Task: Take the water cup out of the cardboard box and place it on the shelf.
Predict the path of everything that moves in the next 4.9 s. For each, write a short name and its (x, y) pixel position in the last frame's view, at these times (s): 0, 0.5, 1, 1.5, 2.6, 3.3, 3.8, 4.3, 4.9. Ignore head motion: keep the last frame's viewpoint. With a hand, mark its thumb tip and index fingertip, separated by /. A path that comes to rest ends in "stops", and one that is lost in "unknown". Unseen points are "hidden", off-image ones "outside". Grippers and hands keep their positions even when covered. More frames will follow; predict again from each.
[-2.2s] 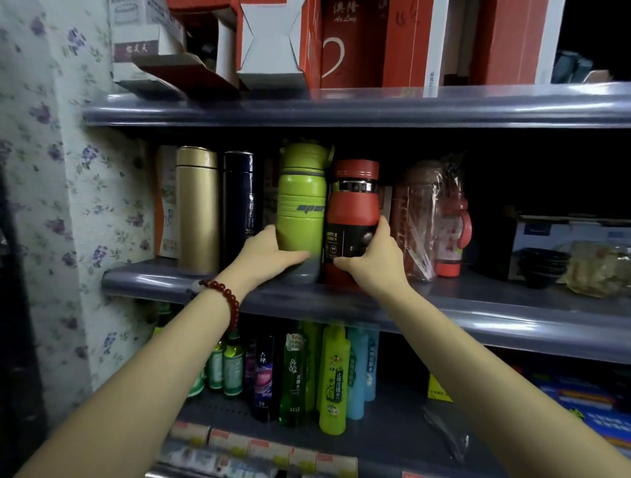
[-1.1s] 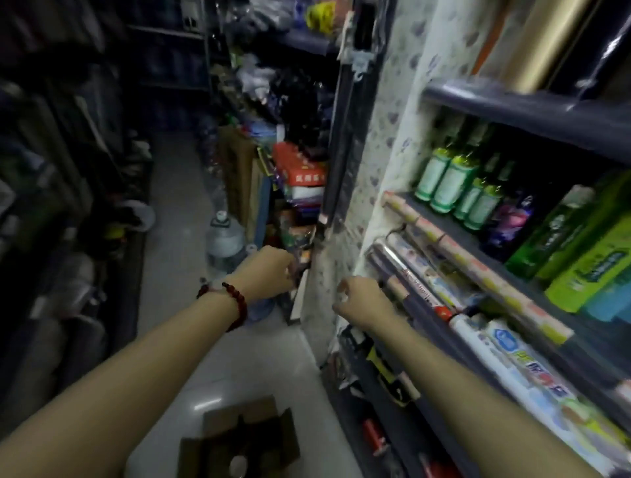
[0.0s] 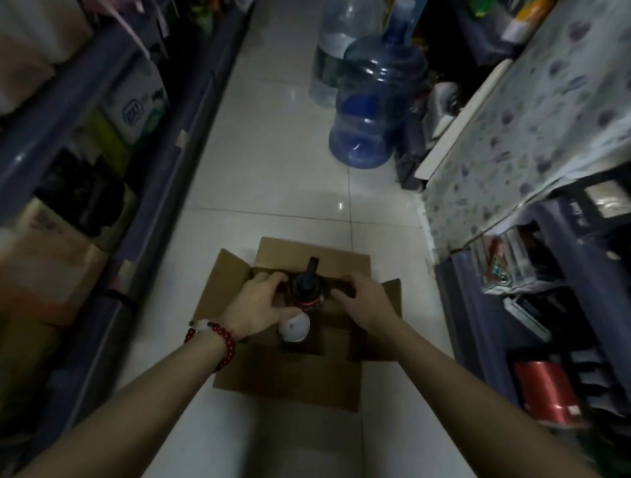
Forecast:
clear bottle with silver lid: (294, 328) (294, 328) (288, 325) (277, 316) hidden hidden hidden hidden hidden
clear bottle with leaf print and orange-black lid: (306, 291) (306, 291) (308, 293) (307, 297) outside hidden hidden hidden hidden
left hand: (300, 308)/(289, 274) (319, 336)/(280, 286) (304, 334)/(287, 300) (294, 319)/(271, 293) outside unknown
right hand: (331, 289)/(341, 280) (302, 277)/(306, 255) (298, 292)/(305, 272) (292, 293)/(310, 266) outside unknown

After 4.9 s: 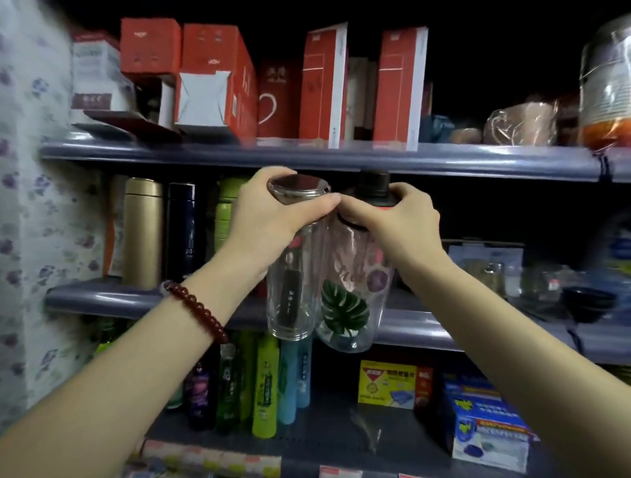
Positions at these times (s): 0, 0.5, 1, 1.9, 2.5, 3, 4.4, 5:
clear bottle with silver lid: (295, 261) (349, 241) (366, 250) (343, 251) stops
clear bottle with leaf print and orange-black lid: (357, 268) (407, 243) (415, 253) (386, 253) (386, 253) (391, 253) stops
left hand: (339, 201)/(307, 181) (387, 201)/(354, 177) (404, 216)/(374, 188) (369, 214)/(340, 198) (372, 271)/(331, 230) (366, 274)/(337, 251) (359, 294)/(341, 250) (228, 245)/(223, 230)
right hand: (335, 194)/(360, 194) (413, 184)/(440, 177) (418, 210)/(446, 198) (373, 203)/(396, 193) (367, 263)/(395, 237) (379, 266)/(394, 243) (388, 270)/(392, 251) (300, 253)/(324, 222)

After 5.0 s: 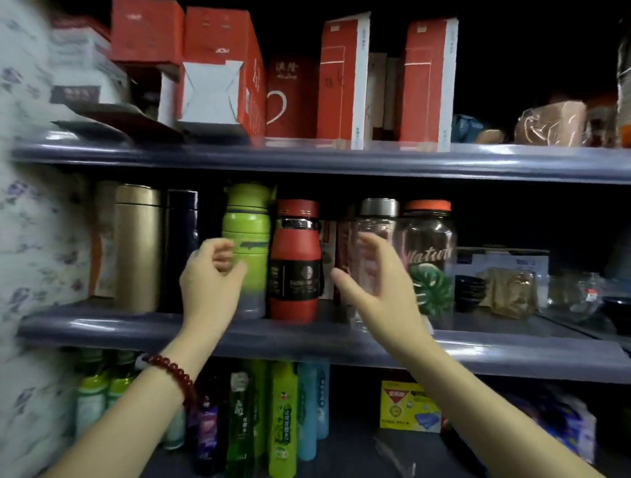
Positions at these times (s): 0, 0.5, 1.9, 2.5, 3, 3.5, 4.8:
lime green sport bottle: (247, 252) (250, 251) (255, 251) (261, 251) stops
red bottle with black label: (296, 261) (297, 262) (306, 261) (314, 262) stops
left hand: (242, 261)/(236, 244) (267, 286)/(232, 269) (263, 291)/(250, 261) (270, 305)/(261, 261) (274, 298)/(254, 260) (250, 295)/(231, 259) (152, 272)/(114, 231)
right hand: (333, 270)/(356, 233) (273, 293)/(312, 275) (281, 293)/(320, 274) (291, 296)/(326, 275) (288, 296)/(328, 275) (310, 302)/(336, 274) (167, 274)/(207, 256)

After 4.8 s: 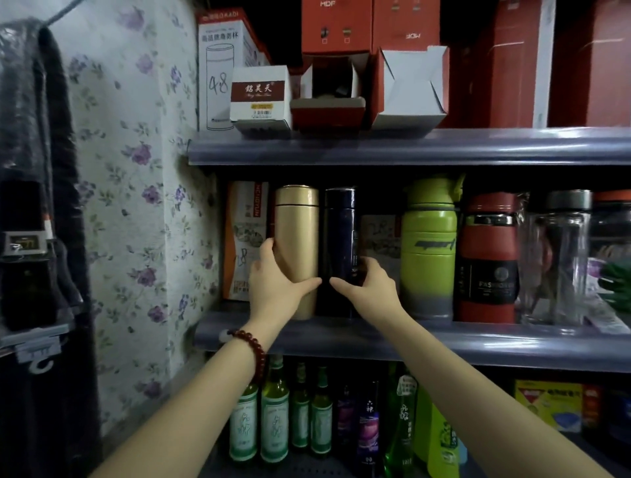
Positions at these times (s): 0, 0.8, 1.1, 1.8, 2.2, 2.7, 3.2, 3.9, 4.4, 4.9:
gold thermos: (296, 251) (296, 252) (298, 252) (299, 253) (302, 252) (301, 253) (311, 252) (320, 252) stops
dark navy thermos: (340, 252) (340, 252) (342, 252) (344, 252) (346, 252) (349, 253) (358, 253) (367, 252) (373, 253) (373, 254)
left hand: (320, 275)/(270, 234) (311, 286)/(283, 244) (324, 277)/(283, 250) (326, 284)/(283, 254) (326, 284)/(291, 253) (332, 279)/(288, 256) (339, 279)/(296, 254) (337, 296)/(306, 256) (343, 299)/(312, 257) (342, 298)/(309, 254)
right hand: (332, 277)/(357, 256) (330, 287)/(355, 257) (332, 286)/(357, 255) (330, 287)/(360, 260) (327, 288)/(352, 276) (326, 289)/(355, 276) (337, 289)/(366, 273) (343, 288)/(376, 282) (351, 290)/(387, 261) (354, 290)/(390, 270)

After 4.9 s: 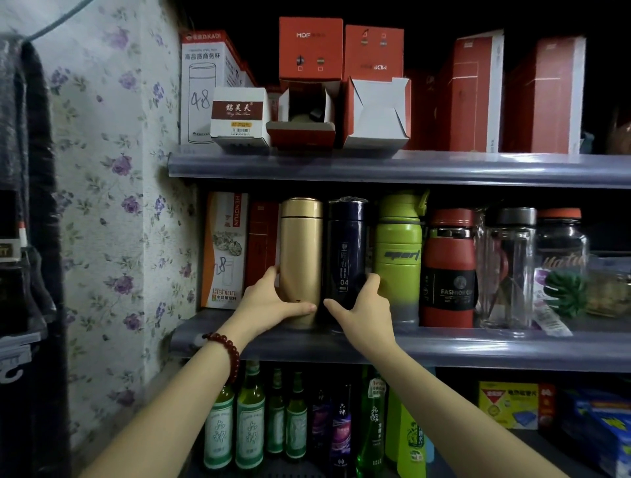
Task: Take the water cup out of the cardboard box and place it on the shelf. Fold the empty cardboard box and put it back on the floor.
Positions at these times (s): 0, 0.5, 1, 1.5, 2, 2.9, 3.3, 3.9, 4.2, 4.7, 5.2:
left hand: (316, 305)/(286, 263) (299, 330)/(276, 274) (295, 320)/(290, 297) (310, 398)/(293, 384) outside unknown
right hand: (327, 298)/(362, 278) (338, 311)/(364, 281) (356, 326)/(355, 311) (380, 390)/(369, 372) outside unknown

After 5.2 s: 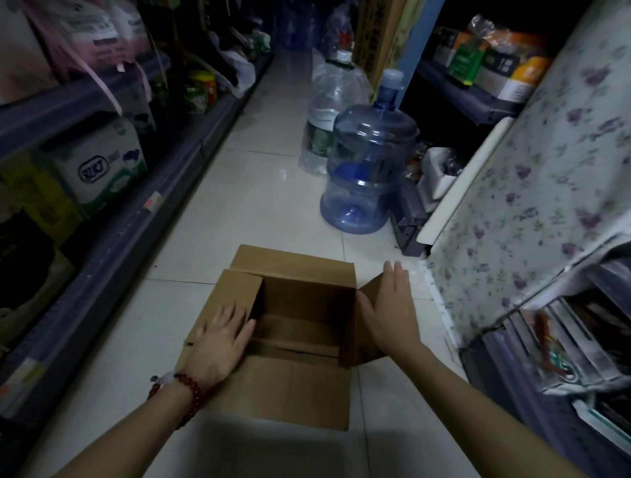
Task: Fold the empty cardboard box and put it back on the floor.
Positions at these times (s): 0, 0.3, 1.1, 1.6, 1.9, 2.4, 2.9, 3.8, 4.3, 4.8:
brown cardboard box: (299, 330) (294, 333) (280, 339) (281, 335) (281, 341) (282, 350) (282, 353) (277, 349) (285, 340) (285, 340)
left hand: (251, 320)/(244, 302) (250, 323)/(244, 305) (254, 324)/(246, 306) (252, 326)/(246, 305) (252, 328)/(244, 308) (252, 332)/(242, 311) (260, 365)/(242, 322) (207, 385)/(219, 330) (244, 307)/(237, 278) (245, 317)/(243, 296)
right hand: (360, 287)/(391, 259) (337, 294)/(370, 267) (319, 310)/(353, 268) (317, 302)/(351, 253) (319, 289)/(359, 246) (333, 297)/(334, 298) (320, 324)/(327, 331) (322, 322)/(324, 327) (324, 308)/(327, 310) (302, 339)/(328, 312)

